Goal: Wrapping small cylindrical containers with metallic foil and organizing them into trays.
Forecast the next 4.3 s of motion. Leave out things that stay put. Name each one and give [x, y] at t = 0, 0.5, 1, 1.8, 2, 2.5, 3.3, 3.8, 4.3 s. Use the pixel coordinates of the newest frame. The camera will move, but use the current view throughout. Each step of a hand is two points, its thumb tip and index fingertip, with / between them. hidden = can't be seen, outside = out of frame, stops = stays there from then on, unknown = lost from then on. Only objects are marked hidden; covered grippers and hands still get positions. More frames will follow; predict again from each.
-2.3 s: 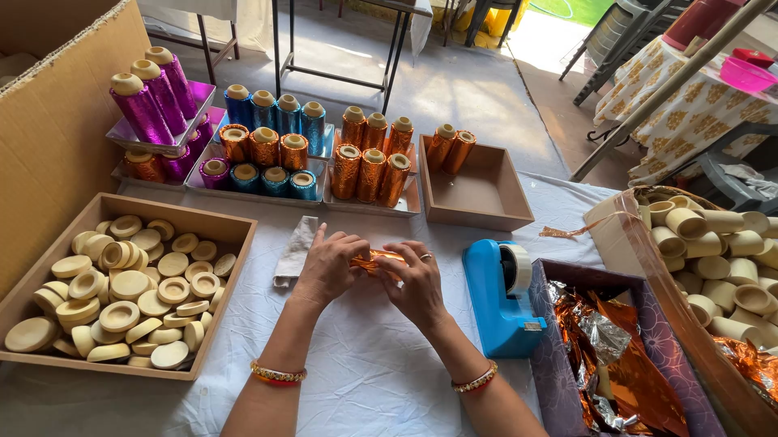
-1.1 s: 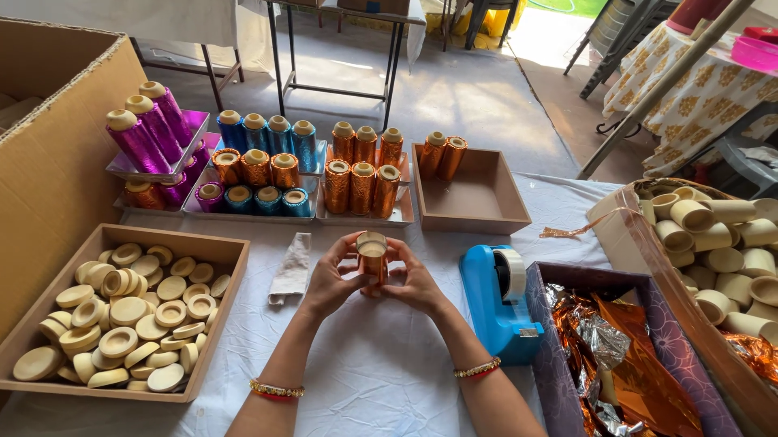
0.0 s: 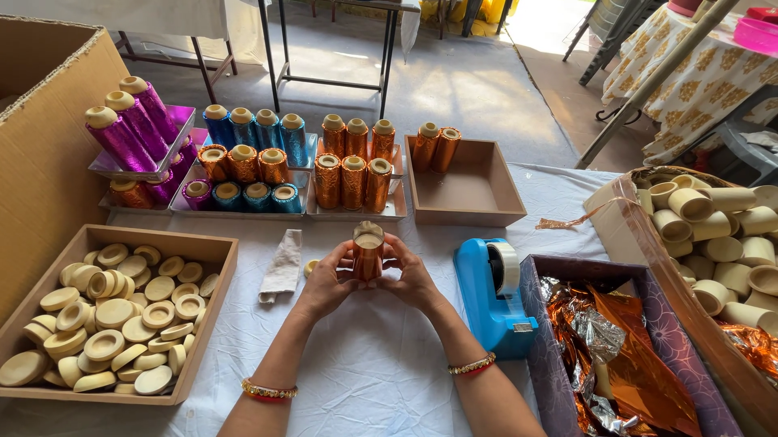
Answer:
copper foil-wrapped tube: [367, 256] [371, 259] [370, 261] [368, 265] [367, 265] [367, 265] [370, 257] [355, 267] [361, 273]
left hand: [365, 283]/[363, 245] [366, 269]/[363, 247] [370, 265]/[368, 254] [369, 254]/[360, 239] [367, 253]/[370, 245] [367, 253]/[366, 245] [370, 273]/[362, 232] [357, 277]/[353, 241] [356, 284]/[356, 253]
right hand: [368, 286]/[372, 236] [372, 271]/[393, 243] [369, 274]/[377, 256] [376, 255]/[373, 253] [377, 255]/[374, 253] [378, 252]/[375, 252] [366, 280]/[371, 241] [364, 285]/[362, 236] [372, 294]/[367, 253]

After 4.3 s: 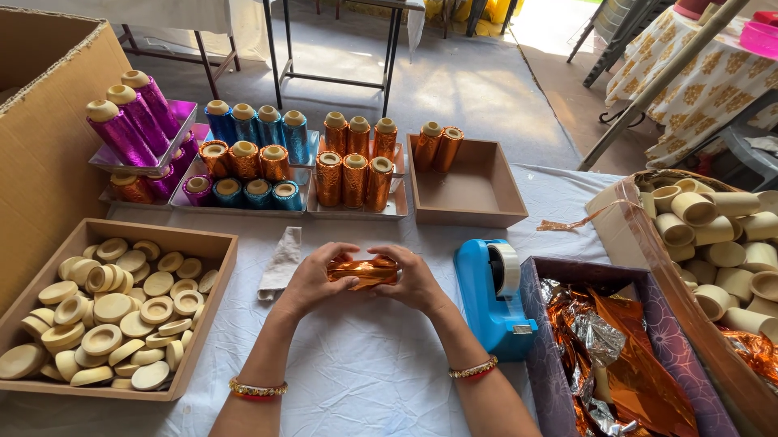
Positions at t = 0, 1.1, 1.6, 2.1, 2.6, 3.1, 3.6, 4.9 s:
left hand: [357, 282]/[357, 250] [353, 267]/[355, 266] [353, 271]/[358, 267] [357, 261]/[356, 258] [358, 258]/[361, 250] [357, 283]/[360, 271] [349, 276]/[358, 265] [345, 273]/[350, 262]
right hand: [373, 292]/[369, 251] [377, 282]/[368, 261] [376, 283]/[368, 255] [374, 286]/[369, 254] [368, 270]/[367, 264] [367, 259]/[369, 258] [376, 253]/[373, 254] [366, 290]/[369, 267]

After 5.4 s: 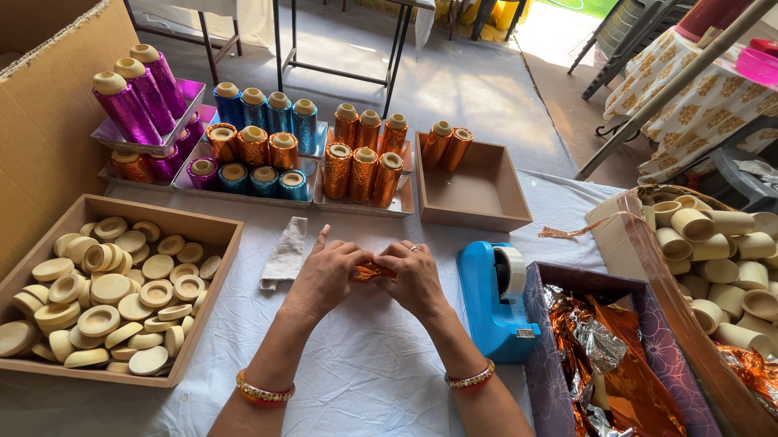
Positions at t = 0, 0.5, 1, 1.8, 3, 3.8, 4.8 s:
strip of clear tape: hidden hidden hidden hidden hidden [526, 308] [528, 335]
left hand: [353, 270]/[369, 256] [359, 272]/[367, 259] [360, 278]/[364, 263] [361, 285]/[365, 262] stops
right hand: [373, 282]/[374, 262] [378, 283]/[379, 247] [379, 280]/[377, 257] [552, 335]/[555, 324] [532, 316]/[535, 289] [536, 320]/[567, 274] [517, 359]/[536, 323]

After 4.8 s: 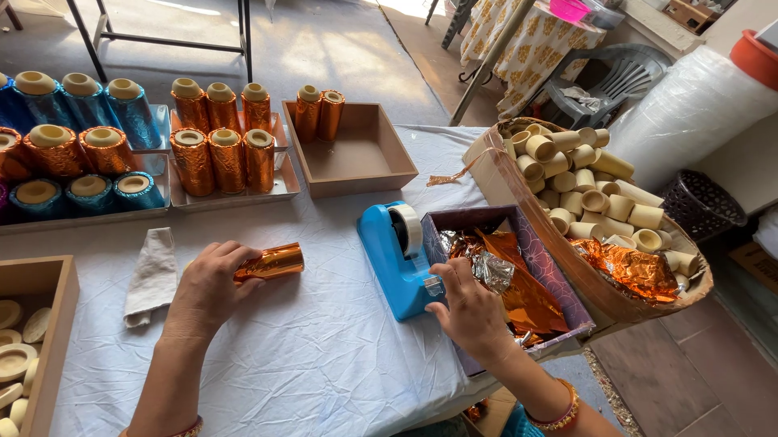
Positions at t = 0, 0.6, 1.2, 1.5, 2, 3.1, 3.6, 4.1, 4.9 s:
strip of clear tape: [432, 283] [431, 283] [388, 328] [290, 253] [275, 248] [275, 251] [274, 255] hidden hidden
right hand: [427, 306]/[436, 270] [430, 293]/[434, 290] [390, 337]/[392, 332] [295, 257]/[293, 253] [278, 243]/[279, 240] [280, 246]/[283, 245] [278, 257]/[276, 249] [281, 249]/[282, 250] [289, 265]/[284, 244]

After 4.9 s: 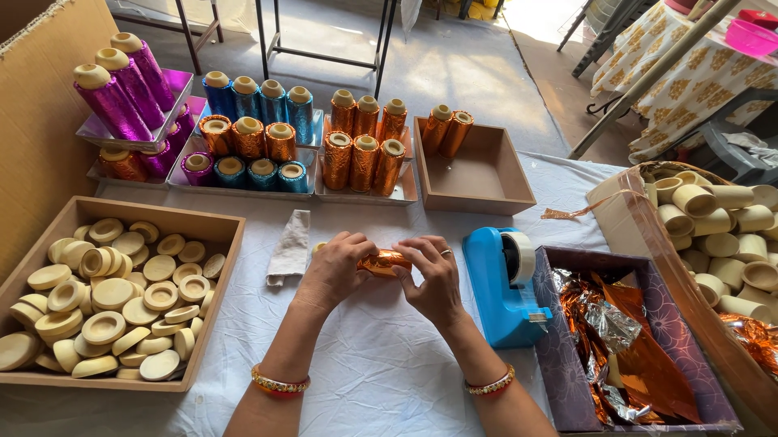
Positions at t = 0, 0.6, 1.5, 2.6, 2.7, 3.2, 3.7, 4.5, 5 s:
copper foil-wrapped tube: [383, 262] [381, 261] [376, 260] [394, 251] [394, 253] stops
left hand: [369, 272]/[372, 256] [372, 273]/[370, 255] [387, 269]/[382, 237] [393, 257]/[388, 236] [395, 254]/[393, 242] [392, 247]/[382, 216] [391, 245]/[381, 222] [390, 245]/[390, 235] [393, 247]/[392, 237]
right hand: [394, 267]/[393, 247] [384, 284]/[379, 259] [389, 274]/[389, 244] [396, 262]/[405, 242] [395, 263]/[404, 243] [405, 247]/[411, 232] [403, 246]/[398, 244] [401, 245]/[393, 240] [410, 256]/[400, 248]

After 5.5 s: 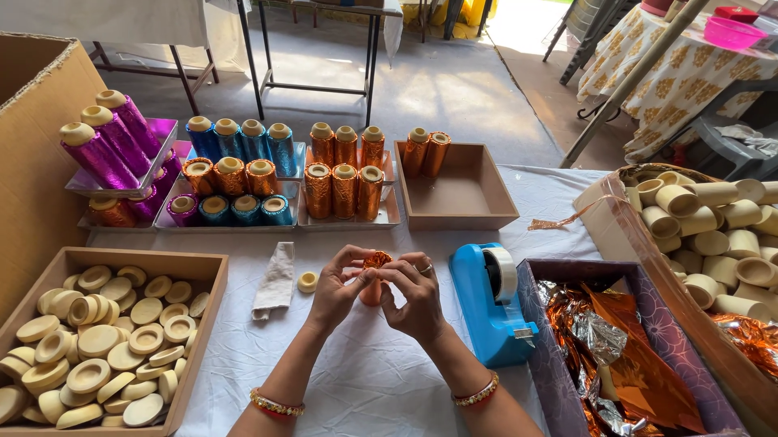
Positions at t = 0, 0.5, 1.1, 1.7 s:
right hand: [383, 284]/[377, 273] [370, 285]/[372, 269] [377, 278]/[384, 265] [360, 295]/[371, 267]

